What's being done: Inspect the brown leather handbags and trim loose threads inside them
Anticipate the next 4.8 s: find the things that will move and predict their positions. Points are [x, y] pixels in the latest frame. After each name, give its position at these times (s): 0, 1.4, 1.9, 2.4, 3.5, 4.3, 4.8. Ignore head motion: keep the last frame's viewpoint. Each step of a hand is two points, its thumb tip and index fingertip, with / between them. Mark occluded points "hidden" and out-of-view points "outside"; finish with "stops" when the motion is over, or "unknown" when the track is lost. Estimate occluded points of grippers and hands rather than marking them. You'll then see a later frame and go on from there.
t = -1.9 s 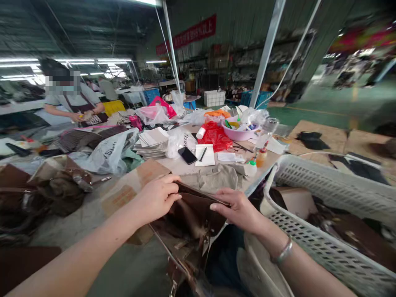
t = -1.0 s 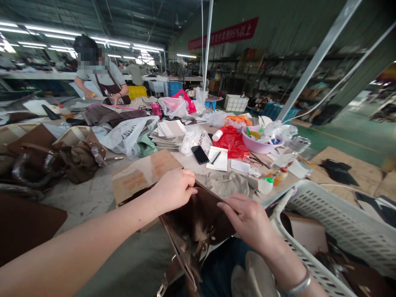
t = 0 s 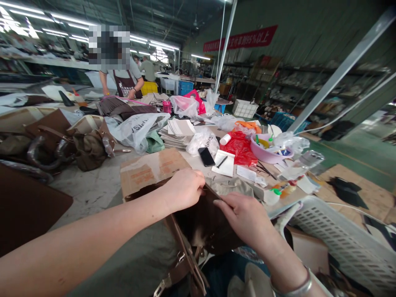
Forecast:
left hand: [204, 192]/[199, 195] [200, 185]/[193, 188] [199, 184]/[191, 187] [172, 191]/[190, 178] [200, 189]/[202, 187] [195, 187]/[196, 186] [195, 181]/[192, 184]
right hand: [218, 200]/[220, 210] [210, 199]/[220, 212] [202, 194]/[205, 195] [209, 194]/[215, 203] [208, 192]/[206, 189] [211, 185]/[211, 191] [210, 184]/[210, 191]

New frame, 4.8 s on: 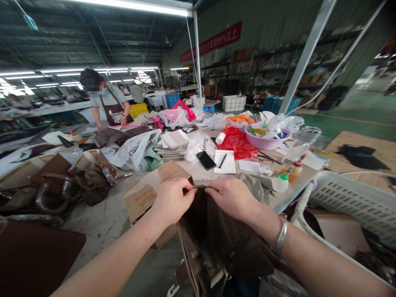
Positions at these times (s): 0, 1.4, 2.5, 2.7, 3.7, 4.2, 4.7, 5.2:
brown leather handbag: [217, 242] [212, 242] [211, 242] [211, 243] [213, 252] [176, 241] [230, 226] [218, 236]
left hand: [193, 190]/[192, 194] [192, 191]/[186, 199] [187, 193]/[186, 200] [187, 192]/[187, 197] [204, 189]/[197, 196] unknown
right hand: [209, 189]/[212, 195] [202, 187]/[203, 189] [198, 189]/[202, 193] [197, 187]/[201, 191] unknown

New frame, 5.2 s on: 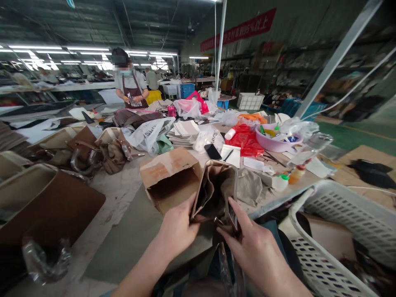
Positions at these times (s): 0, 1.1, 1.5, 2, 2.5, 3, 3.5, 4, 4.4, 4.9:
brown leather handbag: [215, 206] [201, 204] [199, 205] [202, 204] [204, 203] stops
left hand: [198, 220]/[200, 192] [183, 192]/[182, 187] [182, 192]/[181, 188] [182, 191]/[181, 189] [186, 184]/[185, 180] [184, 179]/[184, 175] [186, 182]/[187, 179] [198, 173]/[195, 168] [197, 168]/[190, 175] [199, 169]/[191, 175]
right hand: [225, 231]/[231, 200] [210, 178]/[211, 178] [206, 170]/[209, 171] [205, 170]/[208, 170] [205, 168]/[207, 169] [206, 169]/[208, 171] [205, 167]/[207, 168] [205, 165]/[207, 166] [210, 171]/[212, 161] [215, 160]/[215, 158]

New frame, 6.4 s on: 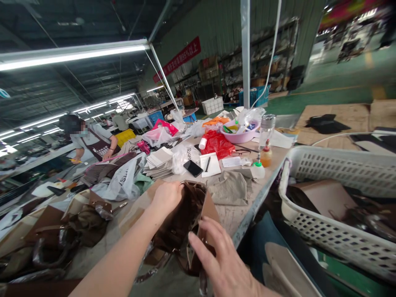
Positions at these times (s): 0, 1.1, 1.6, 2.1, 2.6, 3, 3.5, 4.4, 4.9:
brown leather handbag: [186, 229] [190, 246] [188, 248] [188, 247] [186, 250] [187, 253] [187, 250] [186, 248] [185, 246]
left hand: [181, 185]/[178, 190] [177, 220]/[184, 209] [193, 214]/[184, 215] [186, 205]/[181, 209] [184, 204]/[179, 209] [185, 203]/[181, 208] [173, 207]/[170, 210] [174, 211]/[170, 204] [162, 222]/[158, 212]
right hand: outside/[190, 237] [219, 215]/[201, 193] [203, 214]/[197, 204] [202, 204]/[197, 201] [193, 206]/[190, 204] [194, 208]/[193, 208] [192, 203]/[201, 210] [185, 206]/[195, 209] [174, 208]/[184, 207]

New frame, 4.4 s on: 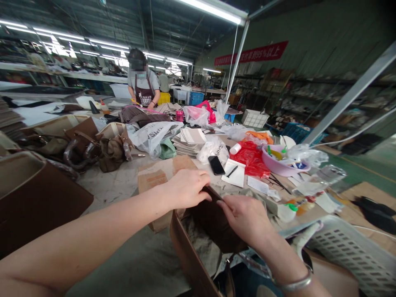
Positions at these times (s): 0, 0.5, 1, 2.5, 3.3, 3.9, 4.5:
brown leather handbag: [207, 241] [209, 239] [219, 250] [220, 249] [224, 248] [222, 247] [224, 250]
left hand: [211, 199]/[207, 189] [193, 201]/[196, 189] [201, 201]/[204, 199] [210, 191]/[207, 193] [217, 199]/[210, 190] [204, 205]/[201, 200] [206, 200]/[202, 197]
right hand: [221, 201]/[227, 211] [211, 196]/[217, 201] [227, 207]/[234, 220] [219, 196]/[224, 205] [221, 197]/[217, 199] [225, 196]/[223, 202] [223, 195]/[222, 201]

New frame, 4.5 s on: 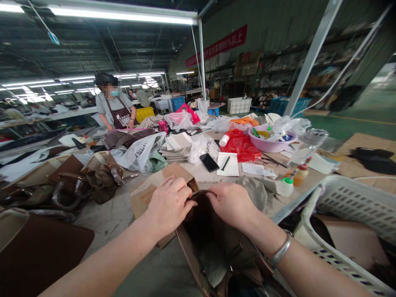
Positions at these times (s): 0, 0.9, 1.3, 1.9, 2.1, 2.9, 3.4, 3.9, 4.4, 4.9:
brown leather handbag: [220, 247] [222, 248] [221, 247] [218, 244] [218, 244] [219, 246] [220, 248] [219, 247] [213, 238] [218, 234]
left hand: [194, 202]/[188, 201] [194, 197]/[191, 200] [194, 196]/[190, 200] [195, 197]/[188, 205] [194, 196]/[188, 204] [193, 196]/[189, 203] [188, 199]/[182, 207] [190, 204]/[191, 202] [196, 193]/[194, 201] [195, 191]/[190, 201]
right hand: [210, 193]/[212, 199] [205, 207]/[206, 193] [206, 192]/[207, 194] [206, 191]/[209, 195] [206, 191]/[209, 195] [200, 192]/[196, 193] [200, 191]/[202, 194] [200, 192]/[201, 195] [198, 194]/[195, 192] [257, 198]/[265, 187]

